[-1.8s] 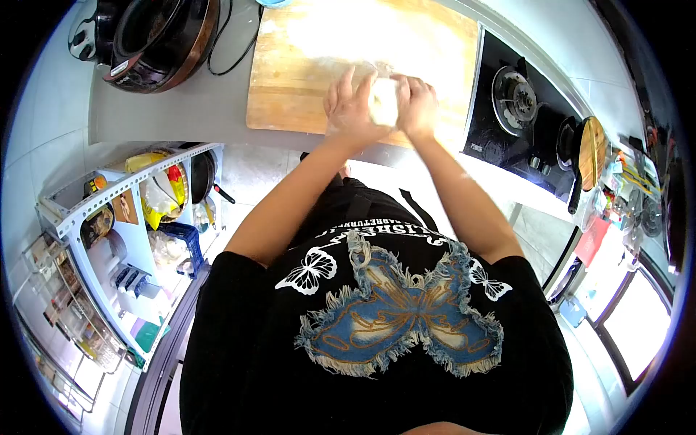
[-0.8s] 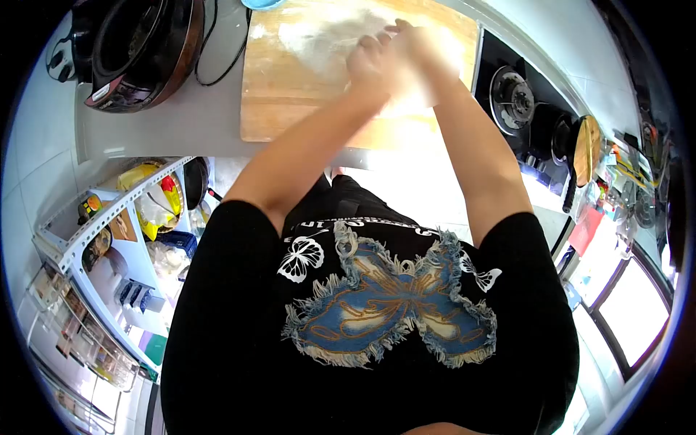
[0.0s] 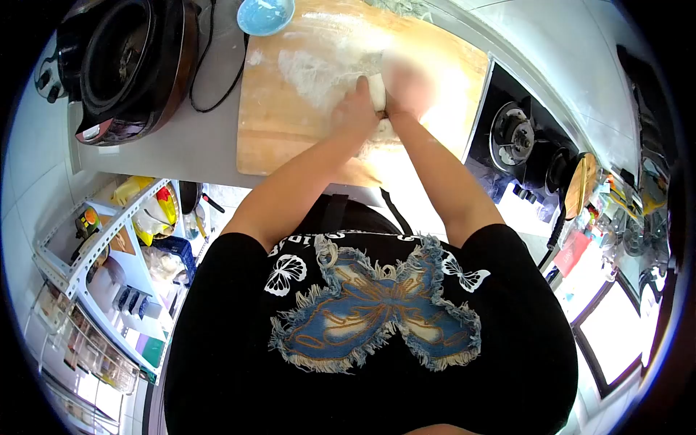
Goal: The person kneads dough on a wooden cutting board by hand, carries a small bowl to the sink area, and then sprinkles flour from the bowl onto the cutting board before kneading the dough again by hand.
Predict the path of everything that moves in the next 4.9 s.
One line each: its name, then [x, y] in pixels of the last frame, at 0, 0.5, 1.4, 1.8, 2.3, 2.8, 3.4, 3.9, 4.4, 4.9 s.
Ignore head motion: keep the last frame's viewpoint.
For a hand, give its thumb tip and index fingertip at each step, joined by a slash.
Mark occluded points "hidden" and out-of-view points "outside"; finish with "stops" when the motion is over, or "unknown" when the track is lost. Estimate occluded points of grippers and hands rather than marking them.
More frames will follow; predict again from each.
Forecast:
lump of white dough: [381, 98] [384, 135] [386, 100] [394, 136] [388, 117] [392, 103] [384, 129] [372, 147] [376, 98] [382, 129]
left hand: [386, 114]/[363, 86] [413, 156]/[392, 116] [388, 95]/[369, 84] [419, 162]/[396, 125] [385, 125]/[369, 109] [382, 111]/[362, 94] [378, 88]/[379, 82] [380, 169]/[374, 125] [373, 93]/[360, 58] [415, 157]/[399, 109]
right hand: [391, 75]/[400, 72] [398, 88]/[399, 90] [394, 54]/[394, 54] [401, 104]/[408, 100] [382, 94]/[397, 78] [394, 49]/[401, 39] [438, 125]/[434, 116] [387, 144]/[385, 129] [390, 51]/[396, 52] [402, 91]/[397, 87]

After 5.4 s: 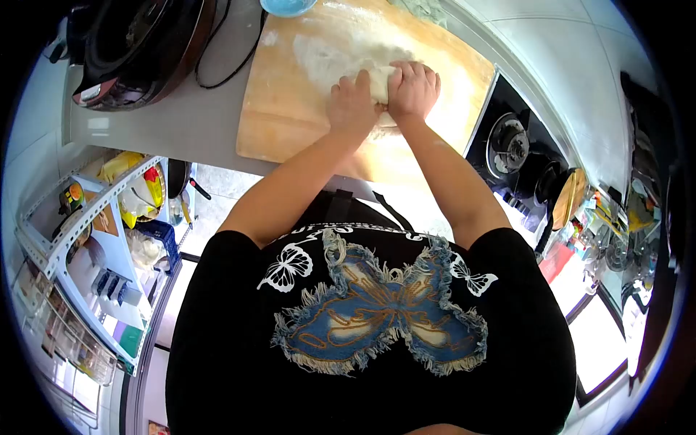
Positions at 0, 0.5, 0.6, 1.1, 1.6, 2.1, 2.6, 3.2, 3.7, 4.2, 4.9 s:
lump of white dough: [382, 91] [397, 70] [394, 82] [391, 109] [393, 74] [392, 84] [406, 146] [427, 94] [427, 97] [408, 105] [421, 88]
left hand: [380, 110]/[365, 76] [398, 74]/[372, 64] [412, 104]/[385, 76] [391, 144]/[366, 103] [393, 68]/[356, 56] [374, 87]/[355, 57] [426, 172]/[435, 131] [425, 71]/[426, 56] [450, 99]/[448, 72] [398, 130]/[414, 89] [430, 76]/[428, 56]
right hand: [399, 72]/[396, 66] [411, 17]/[391, 19] [408, 32]/[397, 32] [400, 104]/[395, 93] [382, 25]/[388, 24] [430, 72]/[436, 72] [443, 138]/[435, 131] [454, 66]/[453, 67] [464, 70]/[451, 68] [424, 107]/[429, 91] [449, 57]/[448, 57]

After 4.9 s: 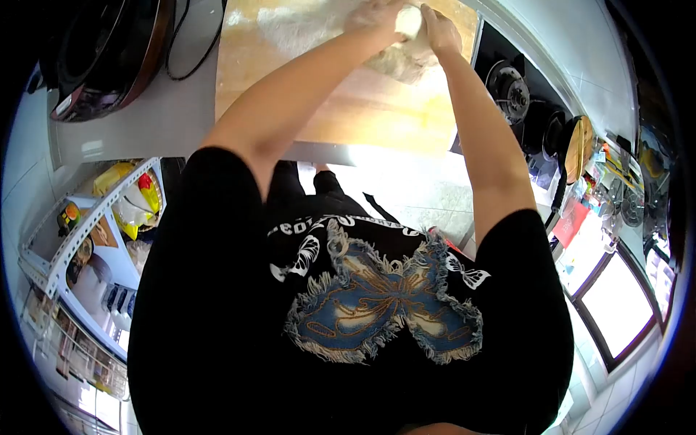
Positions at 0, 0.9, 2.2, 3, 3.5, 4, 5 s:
lump of white dough: [402, 43] [365, 99] [380, 102] [399, 88] [403, 90] [355, 89] [322, 42]
left hand: [409, 28]/[403, 9] [399, 141]/[396, 125] [357, 79]/[332, 79] [277, 29]/[241, 11] [396, 63]/[374, 51] [368, 118]/[340, 91] [318, 38]/[295, 23]
right hand: [426, 8]/[426, 11] [379, 102]/[383, 76] [408, 107]/[412, 108] [419, 143]/[418, 126] [451, 89]/[430, 93] [388, 52]/[379, 55] outside

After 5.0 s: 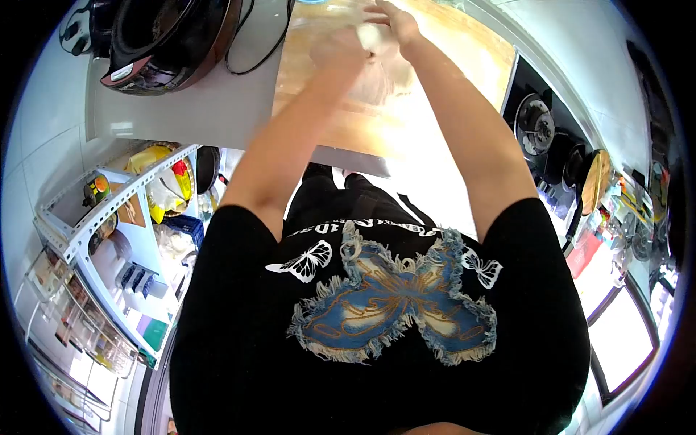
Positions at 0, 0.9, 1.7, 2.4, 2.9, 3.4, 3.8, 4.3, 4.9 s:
lump of white dough: [376, 61] [366, 62] [382, 68] [416, 83] [398, 48] [406, 41] [420, 98] [401, 93] [400, 94]
left hand: [373, 56]/[352, 40] [358, 52]/[332, 42] [392, 85]/[356, 49] [451, 107]/[421, 47] [408, 68]/[369, 52] [405, 40]/[379, 24] [399, 112]/[417, 87] [442, 130]/[449, 113] [440, 135]/[451, 118]
right hand: [378, 1]/[363, 10] [360, 17]/[365, 13] [387, 44]/[388, 33] [428, 49]/[425, 43] [399, 24]/[398, 21] [418, 6]/[424, 15] [460, 106]/[449, 115] [421, 87]/[422, 68] [419, 96]/[421, 71]

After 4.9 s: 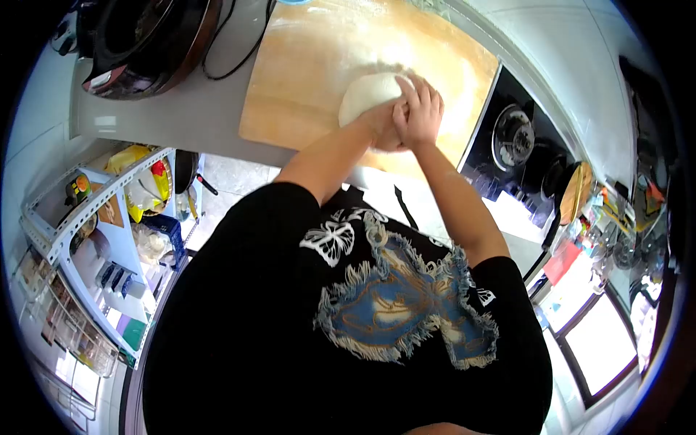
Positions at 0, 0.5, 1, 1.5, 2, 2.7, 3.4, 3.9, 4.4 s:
lump of white dough: [377, 103] [391, 109] [316, 89] [311, 92] [298, 86] [310, 80] [317, 63] [366, 84] [367, 122]
left hand: [416, 145]/[428, 128] [329, 111]/[326, 113] [266, 68]/[306, 59] [292, 75]/[277, 52] [324, 65]/[324, 40] [261, 73]/[264, 74] [292, 60]/[317, 78] [382, 38]/[372, 36] [378, 146]/[365, 95]
right hand: [396, 106]/[400, 80] [433, 101]/[427, 110] [333, 126]/[324, 92] [349, 74]/[357, 65] [287, 68]/[286, 44] [344, 48]/[357, 55] [331, 103]/[340, 65] [372, 126]/[362, 109] [387, 104]/[385, 106]

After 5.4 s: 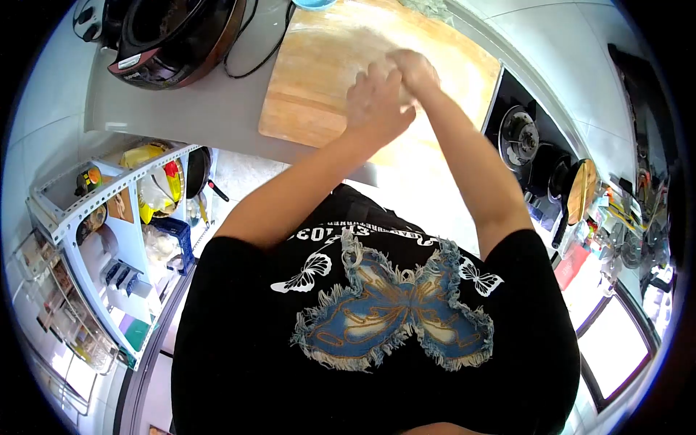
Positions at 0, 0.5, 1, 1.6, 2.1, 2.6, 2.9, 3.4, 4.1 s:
lump of white dough: [388, 89] [370, 77] [384, 67] [375, 78] [379, 58] [405, 97] [387, 64] [385, 64] [424, 113]
left hand: [405, 104]/[391, 72] [375, 94]/[349, 67] [380, 58]/[366, 46] [387, 102]/[352, 78] [374, 52]/[358, 42] [421, 129]/[384, 90] [402, 86]/[367, 73] [394, 63]/[368, 58] [406, 142]/[387, 98]
right hand: [390, 52]/[387, 58] [379, 55]/[380, 52] [386, 10]/[375, 18] [385, 57]/[384, 54] [373, 11]/[377, 14] [415, 83]/[407, 76] [391, 42]/[390, 39] [383, 22]/[386, 25] [438, 106]/[460, 95]

